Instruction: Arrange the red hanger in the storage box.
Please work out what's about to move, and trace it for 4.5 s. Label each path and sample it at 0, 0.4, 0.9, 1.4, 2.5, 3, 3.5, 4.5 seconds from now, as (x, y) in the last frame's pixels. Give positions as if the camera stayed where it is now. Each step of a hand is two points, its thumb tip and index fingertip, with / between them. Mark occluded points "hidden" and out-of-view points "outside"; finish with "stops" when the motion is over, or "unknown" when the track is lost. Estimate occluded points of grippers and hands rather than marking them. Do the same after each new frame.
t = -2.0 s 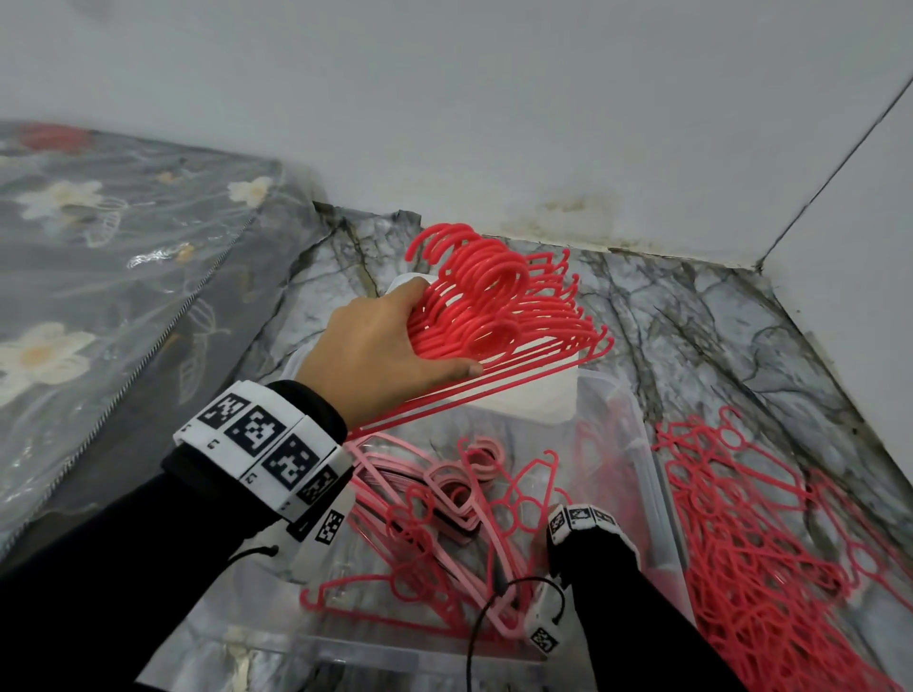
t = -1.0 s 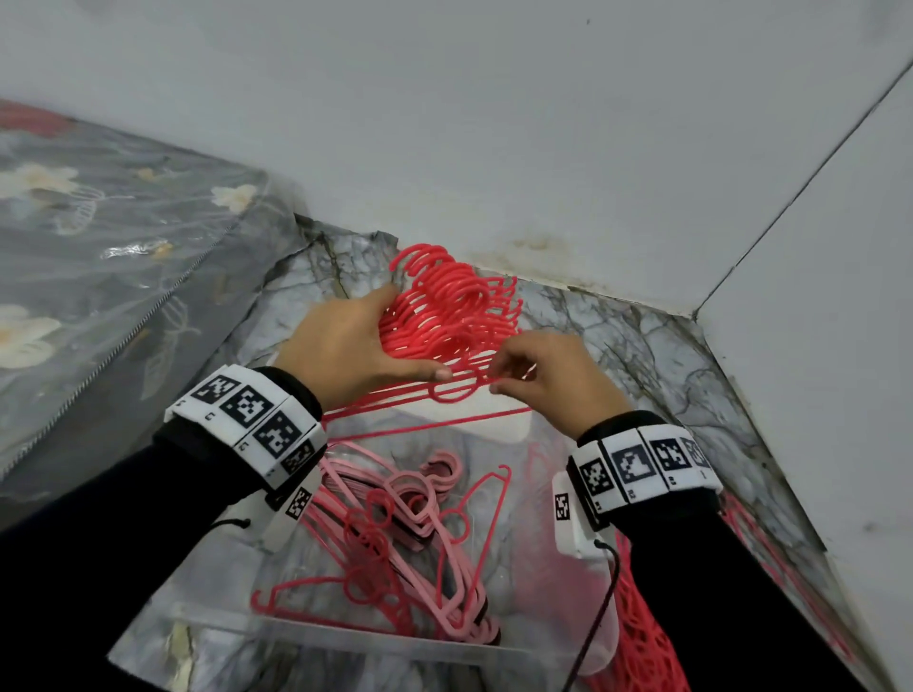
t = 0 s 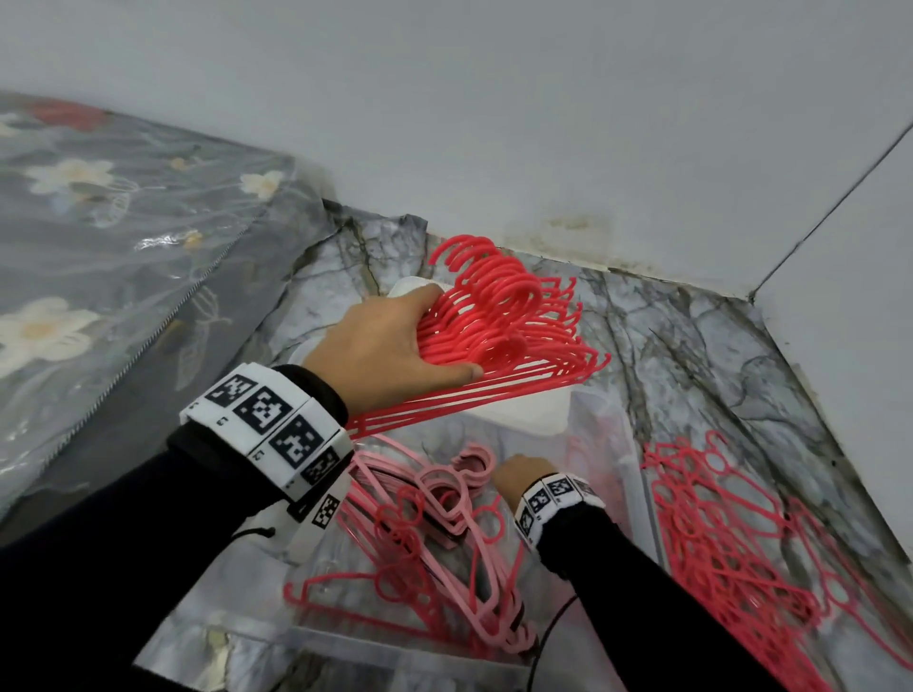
neat stack of red hangers: (488, 340) (489, 345) (492, 333) (498, 329) (448, 287) (493, 322) (486, 325) (507, 376)
red plastic hanger: (499, 535) (493, 529) (530, 518) (546, 536) (463, 435) (506, 409) (511, 390) hidden
left hand: (486, 369)/(450, 329) (485, 375)/(450, 334) (484, 362)/(443, 326) (490, 358)/(452, 317) (450, 308)/(410, 267) (494, 346)/(450, 315) (499, 350)/(453, 316) (496, 413)/(474, 357)
right hand: (511, 484)/(505, 478) (488, 499)/(485, 484) (534, 474)/(531, 470) (553, 491)/(549, 486) (483, 400)/(467, 401) (489, 349)/(488, 359) (510, 338)/(515, 343) (565, 380)/(546, 354)

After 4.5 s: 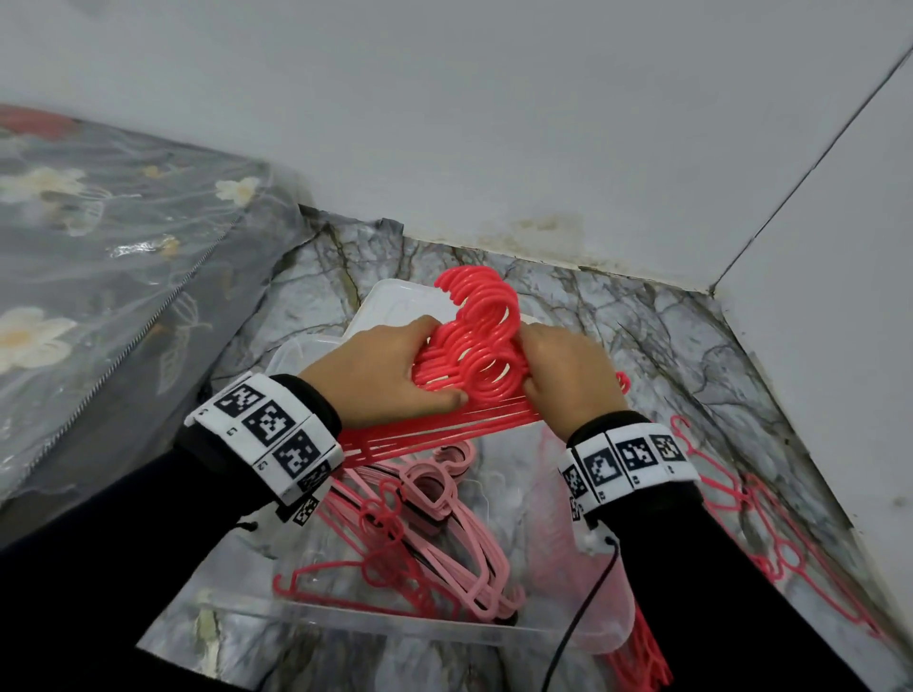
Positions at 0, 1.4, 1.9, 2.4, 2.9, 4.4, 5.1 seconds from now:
neat stack of red hangers: (478, 364) (448, 301) (450, 302) (446, 297) (418, 298) (427, 319) (434, 326)
red plastic hanger: (374, 585) (374, 585) (386, 522) (386, 522) (429, 447) hidden hidden
left hand: (468, 396)/(447, 347) (390, 312)/(389, 273) (400, 309)/(390, 270) (428, 317)/(392, 267) (416, 332)/(370, 266) (379, 333)/(377, 288) (387, 339)/(387, 292)
right hand: (531, 366)/(513, 343) (390, 511)/(388, 496) (427, 462)/(424, 461) (419, 460)/(411, 461) (461, 361)/(454, 360) (407, 489)/(409, 489) (412, 482)/(409, 463)

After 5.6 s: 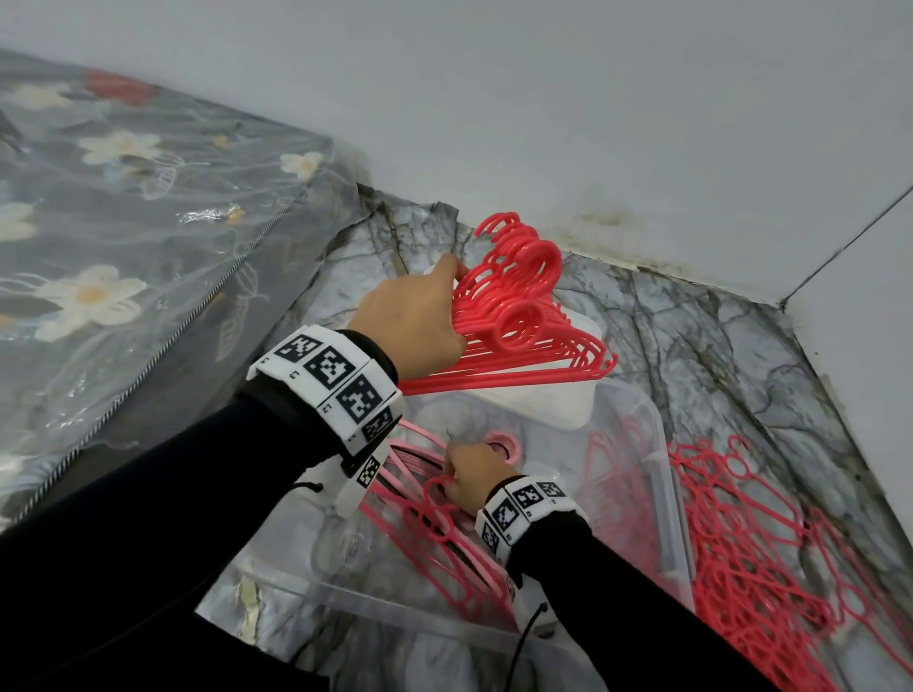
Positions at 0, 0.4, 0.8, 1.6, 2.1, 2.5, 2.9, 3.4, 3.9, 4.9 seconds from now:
neat stack of red hangers: (511, 322) (512, 315) (507, 341) (526, 365) (519, 376) (499, 329) (498, 333) (492, 320) (500, 315) (529, 388)
red plastic hanger: (425, 528) (487, 523) (563, 444) (561, 443) (536, 414) hidden hidden hidden hidden hidden
red plastic hanger: (417, 554) (417, 554) (417, 554) (417, 554) (417, 554) (417, 554) (417, 554) (403, 494) (525, 481) hidden
left hand: (457, 327)/(459, 280) (488, 353)/(462, 281) (464, 350)/(465, 300) (533, 411)/(498, 303) (488, 387)/(487, 323) (455, 340)/(461, 284) (453, 343)/(459, 289) (450, 331)/(455, 267) (480, 336)/(463, 265) (520, 411)/(505, 327)
right hand: (444, 475)/(450, 463) (532, 422)/(510, 423) (604, 352)/(586, 347) (609, 340)/(587, 334) (592, 347)/(585, 341) (530, 466)/(523, 465) (432, 489)/(433, 480) (433, 458)/(414, 466) (535, 410)/(529, 409) (576, 416)/(586, 341)

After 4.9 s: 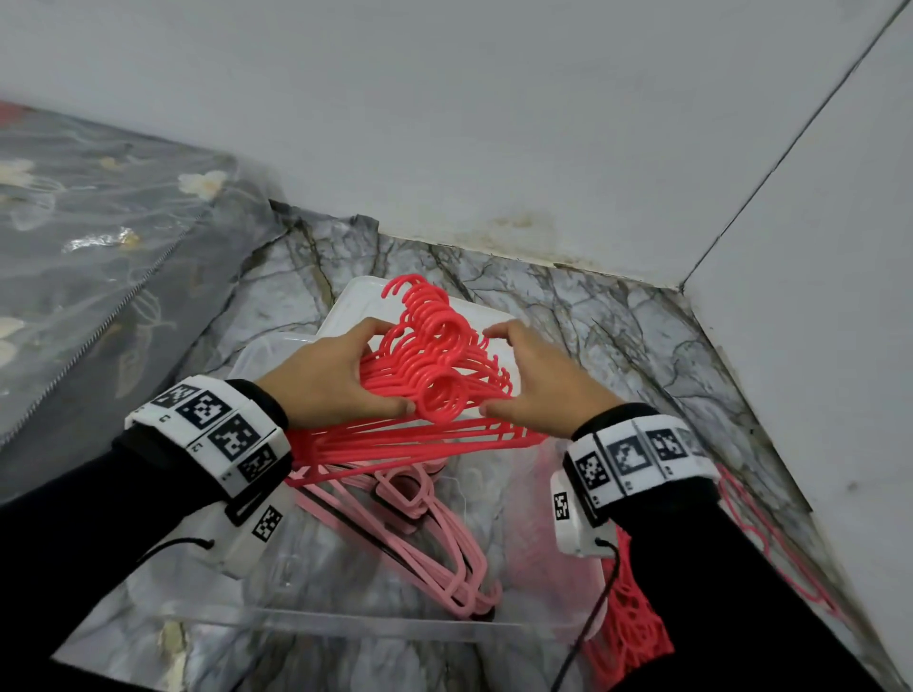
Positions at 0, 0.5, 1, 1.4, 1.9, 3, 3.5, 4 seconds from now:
neat stack of red hangers: (431, 385) (434, 391) (426, 393) (407, 436) (366, 512) (356, 581) stops
bunch of pink hangers: (407, 521) (407, 521) (407, 521) (407, 521) (407, 521) (396, 508) (397, 507) (381, 499)
left hand: (419, 407)/(403, 330) (425, 414)/(419, 358) (381, 405)/(379, 366) (365, 429)/(384, 410) (344, 501)/(346, 486) (328, 520)/(328, 511) (328, 530)/(328, 507) (319, 504)/(319, 497)
right hand: (476, 406)/(481, 336) (471, 389)/(454, 370) (472, 382)/(451, 368) (450, 423)/(431, 410) (375, 510)/(384, 504) (446, 519)/(452, 503) (445, 510)/(444, 498) (385, 499)/(386, 495)

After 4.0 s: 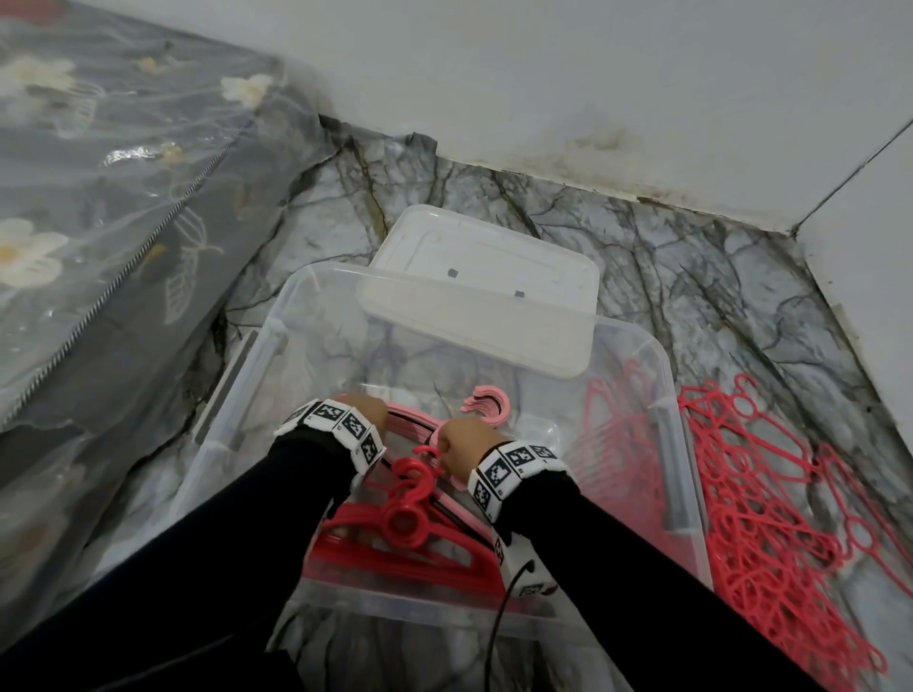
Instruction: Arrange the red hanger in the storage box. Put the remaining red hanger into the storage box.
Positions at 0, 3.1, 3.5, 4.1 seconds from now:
bunch of pink hangers: (439, 457) hidden hidden (380, 427)

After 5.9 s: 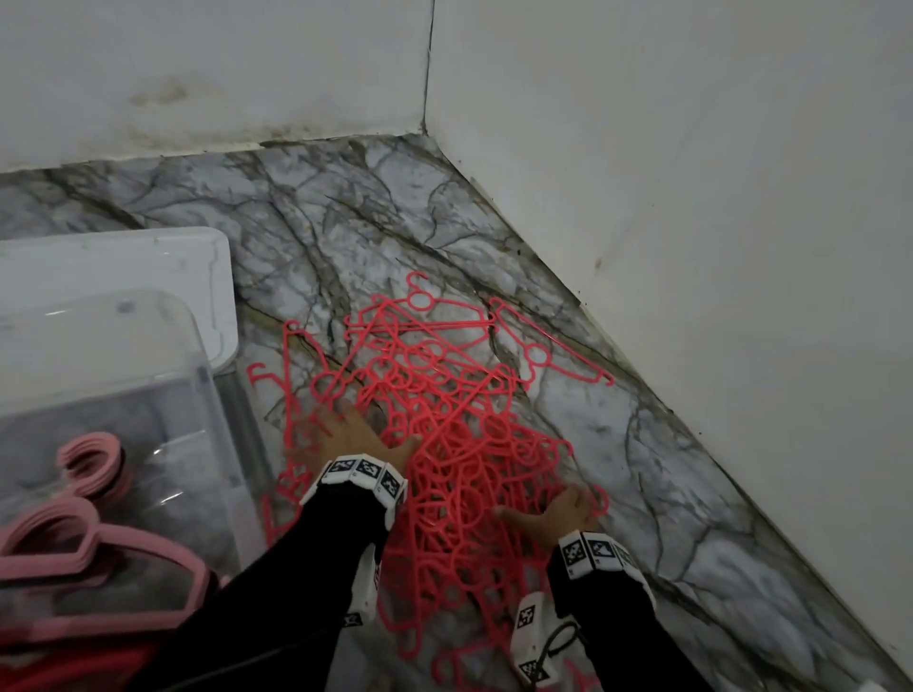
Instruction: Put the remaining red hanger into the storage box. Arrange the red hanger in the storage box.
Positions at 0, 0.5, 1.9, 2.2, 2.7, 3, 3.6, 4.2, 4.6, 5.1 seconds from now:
tangled bunch of red hangers: (454, 468) (450, 469) (460, 470) (468, 457) (507, 401) (495, 340) hidden outside outside outside
left hand: (420, 437)/(340, 408) (448, 520)/(364, 449) (448, 483)/(377, 458) (458, 479)/(404, 448) (494, 403)/(431, 351) (476, 335)/(389, 270) unknown
right hand: (494, 508)/(579, 484) (481, 521)/(555, 485) (470, 504)/(522, 459) (481, 503)/(530, 454) (525, 437)/(590, 383) (507, 381)/(594, 320) unknown

